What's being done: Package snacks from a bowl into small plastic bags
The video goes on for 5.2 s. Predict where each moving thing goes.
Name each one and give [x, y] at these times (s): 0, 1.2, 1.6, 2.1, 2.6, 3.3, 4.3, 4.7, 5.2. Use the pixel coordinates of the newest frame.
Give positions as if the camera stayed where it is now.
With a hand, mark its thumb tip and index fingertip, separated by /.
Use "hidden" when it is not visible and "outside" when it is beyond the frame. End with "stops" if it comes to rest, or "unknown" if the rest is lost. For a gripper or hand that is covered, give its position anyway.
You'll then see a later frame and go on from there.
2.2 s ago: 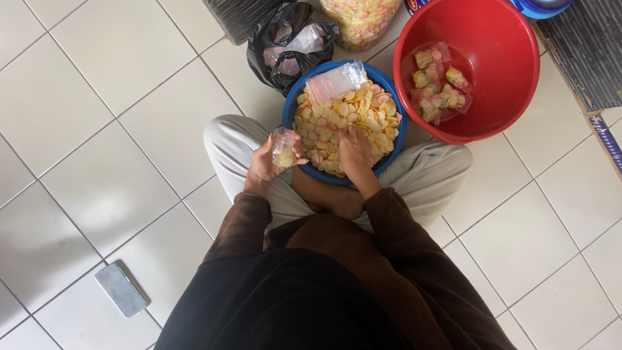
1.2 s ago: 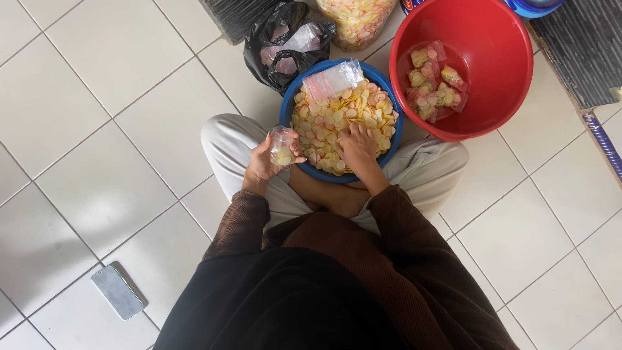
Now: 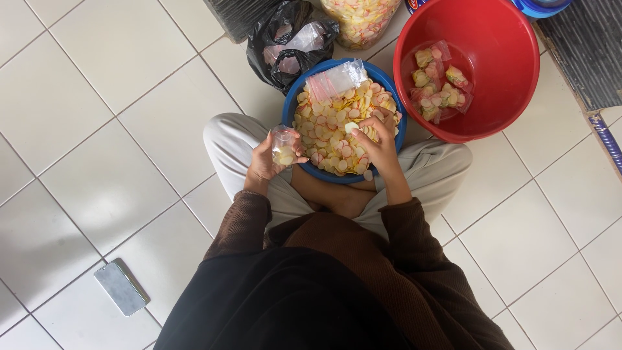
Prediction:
handful of green snack chips: hidden hidden hidden hidden hidden hidden [355, 142] [343, 134] [342, 136]
right hand: [352, 131]/[357, 128] [302, 140]/[305, 146] [304, 142]/[309, 151] [302, 145]/[301, 147] [314, 136]/[311, 135] [324, 115]/[325, 124] [349, 135]/[345, 126] [339, 118]/[331, 122] [319, 135]/[315, 119]

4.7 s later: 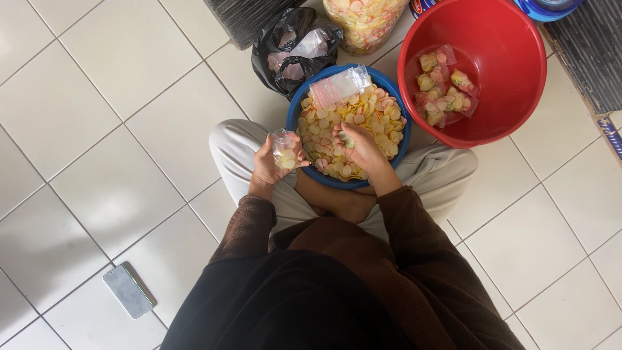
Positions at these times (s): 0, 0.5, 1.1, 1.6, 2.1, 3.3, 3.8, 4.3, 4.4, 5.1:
handful of green snack chips: [347, 140] [346, 142] [344, 144] [345, 143] [346, 142] [360, 139] [357, 139] [351, 141] [348, 147] [355, 147]
right hand: [342, 124]/[334, 128] [323, 140]/[319, 124] [340, 142]/[340, 142] [313, 154]/[316, 149] [344, 137]/[342, 135] [366, 146]/[349, 116] [362, 144]/[350, 117] [353, 151]/[346, 128] [351, 145]/[343, 135] [310, 133]/[309, 133]

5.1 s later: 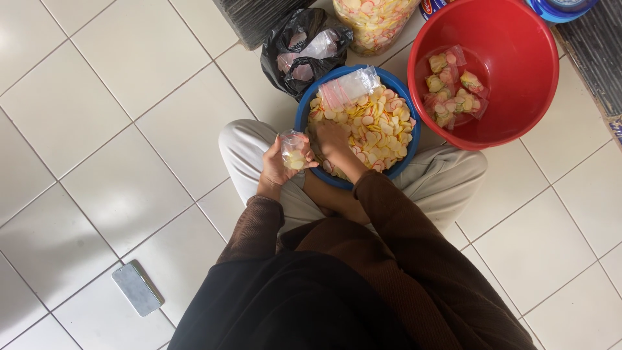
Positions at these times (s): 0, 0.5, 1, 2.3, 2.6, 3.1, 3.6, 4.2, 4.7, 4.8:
small clear zip bag with snacks: [294, 151] [293, 149] [295, 151] [339, 167] [342, 166] [345, 170] [349, 177] [347, 184] [329, 198] [325, 192]
handful of green snack chips: [364, 148] [369, 148] [367, 143] [345, 164] [341, 167] [341, 171] [347, 184] hidden hidden hidden
left hand: [275, 136]/[308, 139] [276, 133]/[308, 137] [276, 135]/[308, 139] [324, 148]/[354, 152] [325, 142]/[360, 148] [335, 147]/[361, 145] [358, 163]/[378, 161] [364, 199]/[367, 197] [353, 192]/[359, 201] [337, 182]/[350, 185]
right hand: [318, 134]/[316, 134] [369, 137]/[358, 137] [369, 154]/[366, 129] [348, 160]/[345, 151] [349, 164]/[355, 149] [350, 166]/[350, 159] [352, 169]/[356, 169] [354, 190]/[346, 190] [374, 134]/[370, 125] [380, 122]/[389, 105]

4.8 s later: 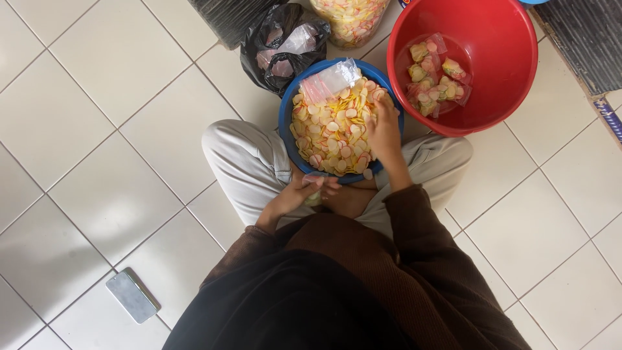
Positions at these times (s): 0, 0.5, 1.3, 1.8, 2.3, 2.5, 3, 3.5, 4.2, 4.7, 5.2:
small clear zip bag with snacks: [314, 190] [283, 149] [285, 144] stops
handful of pink snack chips: hidden hidden hidden hidden hidden [333, 120] hidden hidden [343, 137] hidden hidden
left hand: [325, 178]/[339, 181] [262, 126]/[298, 124] [263, 124]/[294, 117] stops
right hand: [367, 116]/[374, 99] [315, 153]/[311, 133] [318, 128]/[307, 108] [322, 138]/[313, 127] [320, 129]/[316, 123] [327, 119]/[323, 112] [327, 111]/[325, 119] [306, 129]/[306, 124] [346, 109]/[332, 121] [306, 138]/[306, 132] [323, 124]/[320, 117]

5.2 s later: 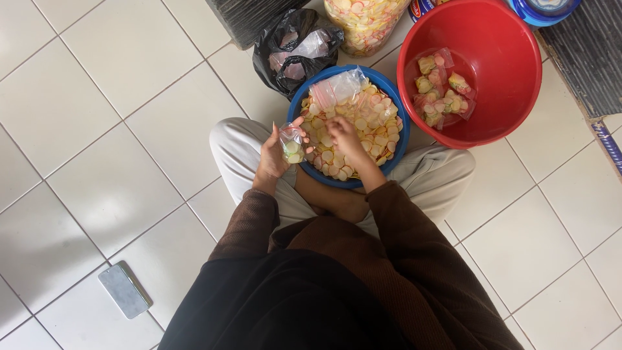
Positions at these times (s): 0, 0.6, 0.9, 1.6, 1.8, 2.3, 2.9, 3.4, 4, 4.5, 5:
small clear zip bag with snacks: [292, 145] [291, 144] [292, 144] [292, 144] [292, 145] [291, 143] [291, 143] [292, 143] [292, 143] [303, 149] [328, 160]
handful of green snack chips: [292, 148] [291, 147] [292, 148] [292, 148] [292, 147] [292, 146] [291, 146] [292, 146] [292, 146] [303, 152] [328, 163]
handful of pink snack chips: hidden hidden hidden hidden hidden [354, 149] [357, 144] [352, 141] [351, 144] [344, 139] [341, 138]
left hand: [273, 124]/[302, 118] [273, 123]/[302, 118] [274, 123]/[303, 118] [273, 124]/[302, 119] [273, 124]/[302, 119] [273, 122]/[303, 117] [273, 122]/[302, 118] [273, 122]/[302, 117] [273, 122]/[302, 117] [289, 128]/[316, 125] [321, 139]/[342, 142]
right hand: [329, 128]/[327, 122] [339, 145]/[340, 135] [346, 131]/[352, 130] [318, 163]/[318, 155] [316, 155]/[320, 154] [354, 129]/[346, 130] [360, 124]/[352, 122] [351, 144]/[353, 127] [350, 139]/[348, 130] [345, 142]/[339, 125] [338, 142]/[334, 118]

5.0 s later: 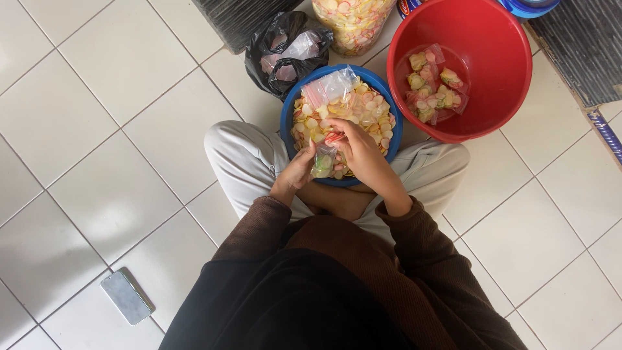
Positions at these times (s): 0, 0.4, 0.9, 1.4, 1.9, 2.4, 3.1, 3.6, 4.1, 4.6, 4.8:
small clear zip bag with snacks: [324, 160] [330, 165] [332, 162] [337, 165] [336, 157] [339, 153] [340, 152] [341, 152] [342, 154] [352, 148] [359, 135]
handful of green snack chips: [324, 163] [329, 168] [330, 169] [336, 175] hidden hidden hidden hidden hidden hidden hidden
handful of pink snack chips: [334, 138] [338, 149] [332, 153] [339, 161] [336, 157] [339, 151] [340, 150] [341, 150] [342, 153] [352, 146] [359, 133]
left hand: [315, 140]/[337, 142] [328, 147]/[344, 151] [316, 137]/[342, 140] [328, 143]/[355, 160] [316, 136]/[340, 124] [330, 142]/[330, 141] [333, 142]/[331, 142] [329, 139]/[328, 142] [335, 141]/[332, 143] [340, 140]/[341, 132] [351, 147]/[347, 131]
right hand: [332, 142]/[326, 119] [340, 150]/[336, 147] [331, 158]/[335, 141] [340, 149]/[337, 144] [344, 148]/[349, 147] [349, 141]/[354, 143] [351, 141]/[355, 142] [349, 139]/[351, 145] [348, 143]/[350, 147] [368, 135]/[366, 141] [376, 136]/[374, 130]

